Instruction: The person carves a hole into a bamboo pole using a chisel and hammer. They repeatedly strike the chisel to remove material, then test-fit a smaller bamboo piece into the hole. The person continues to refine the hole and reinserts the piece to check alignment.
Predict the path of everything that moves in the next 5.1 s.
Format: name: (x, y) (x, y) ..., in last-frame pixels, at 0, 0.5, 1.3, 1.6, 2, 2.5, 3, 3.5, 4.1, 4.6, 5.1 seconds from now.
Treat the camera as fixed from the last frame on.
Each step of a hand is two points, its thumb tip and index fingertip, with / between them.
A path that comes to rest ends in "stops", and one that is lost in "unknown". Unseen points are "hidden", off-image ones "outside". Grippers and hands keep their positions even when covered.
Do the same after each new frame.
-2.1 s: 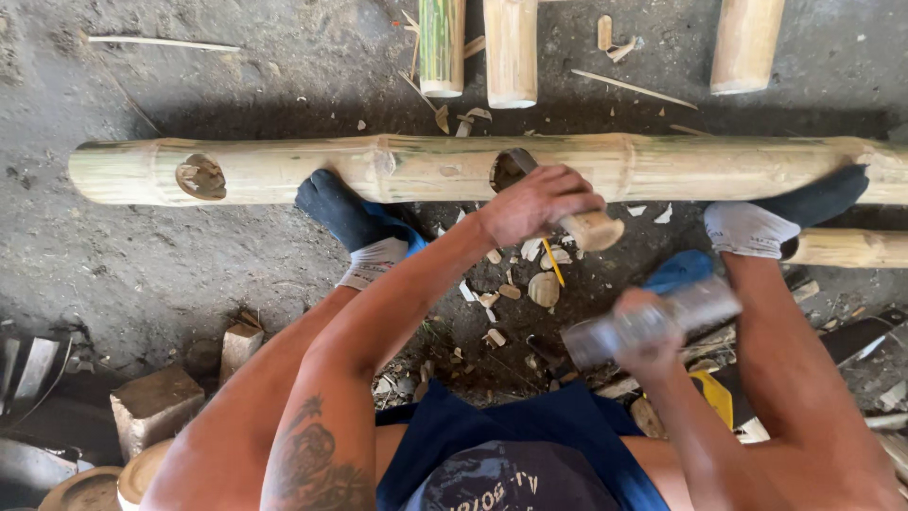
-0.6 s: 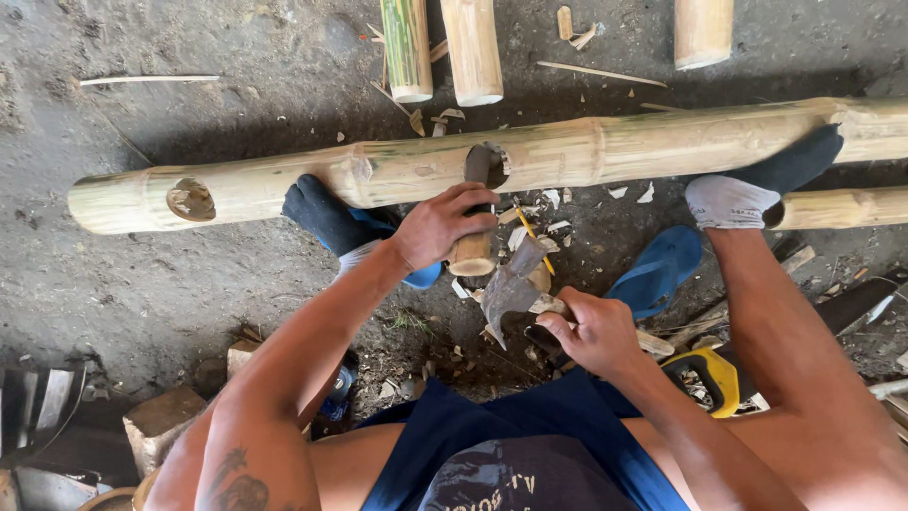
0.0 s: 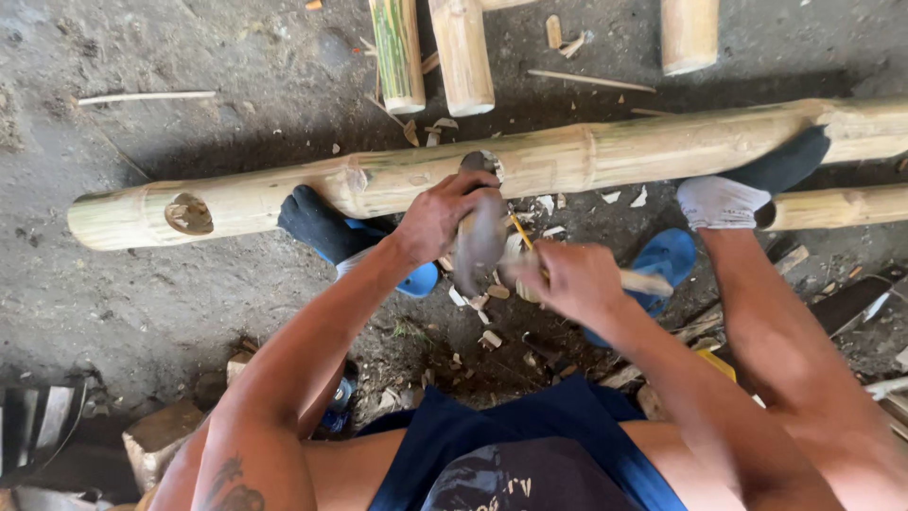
wooden-handled chisel: (475, 202) (479, 196) (456, 111) (455, 124) (456, 140) (457, 139) (480, 157) (441, 153) (443, 165) (472, 130) (451, 104)
claw hammer with wooden handle: (522, 263) (556, 177) (593, 138) (517, 118) (487, 131) (482, 131) (511, 160) (496, 148) (461, 151) (568, 140) (619, 141)
left hand: (474, 221)/(497, 195) (483, 213)/(500, 170) (482, 106)/(465, 72) (489, 122)/(466, 89) (483, 138)/(466, 113) (485, 146)/(468, 125) (510, 152)/(492, 119) (474, 149)/(460, 128) (476, 164)/(468, 148) (496, 127)/(466, 84) (475, 77)/(451, 50)
right hand: (512, 285)/(539, 279) (551, 192)/(558, 196) (584, 167)/(593, 151) (529, 145)/(545, 131) (511, 159)/(522, 134) (516, 170)/(527, 153) (526, 192)/(541, 169) (514, 174)/(529, 161) (497, 183)/(509, 163) (577, 174)/(594, 162) (609, 172)/(635, 168)

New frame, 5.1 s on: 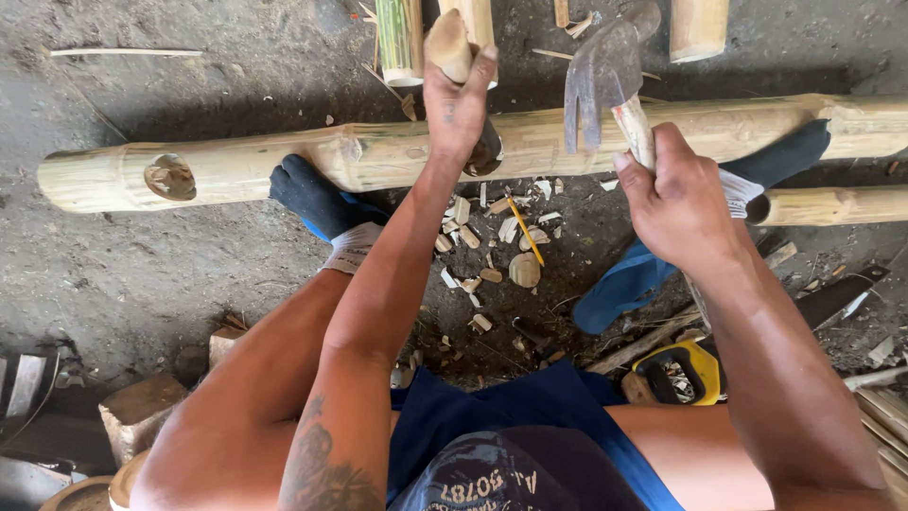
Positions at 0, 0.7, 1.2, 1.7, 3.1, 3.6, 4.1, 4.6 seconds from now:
wooden-handled chisel: (460, 82) (464, 91) (490, 107) (464, 86) (494, 124) (500, 146) (499, 104) (500, 118)
claw hammer with wooden handle: (634, 128) (640, 71) (529, 87) (612, 48) (542, 114) (544, 142) (628, 116) (577, 109)
left hand: (487, 55)/(463, 25) (492, 58)/(477, 50) (525, 78)/(509, 49) (489, 58)/(480, 48) (529, 110)/(517, 88) (527, 128)/(507, 95) (540, 91)/(527, 62) (537, 109)/(529, 83)
right hand: (622, 159)/(648, 157) (629, 105)/(663, 97) (569, 115)/(586, 79) (609, 91)/(643, 75) (575, 135)/(593, 110) (560, 167)/(581, 150) (617, 144)/(647, 139) (598, 145)/(616, 136)

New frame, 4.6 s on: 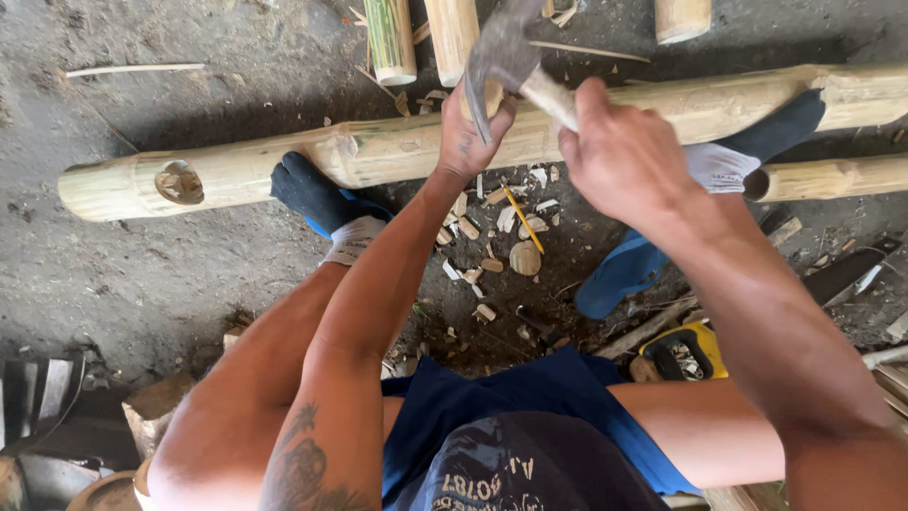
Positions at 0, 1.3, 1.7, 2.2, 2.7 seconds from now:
wooden-handled chisel: (481, 111) (482, 105) (484, 115) (483, 116) (479, 137)
claw hammer with wooden handle: (549, 95) (580, 109) (547, 111) (581, 88) (554, 124)
left hand: (516, 100)/(508, 74) (521, 98)/(514, 69) (518, 110)/(513, 85) (523, 122)/(516, 93) (514, 135)/(509, 110)
right hand: (572, 129)/(590, 119) (584, 142)/(604, 134) (570, 141)/(590, 127) (582, 133)/(596, 117) (564, 152)/(582, 120)

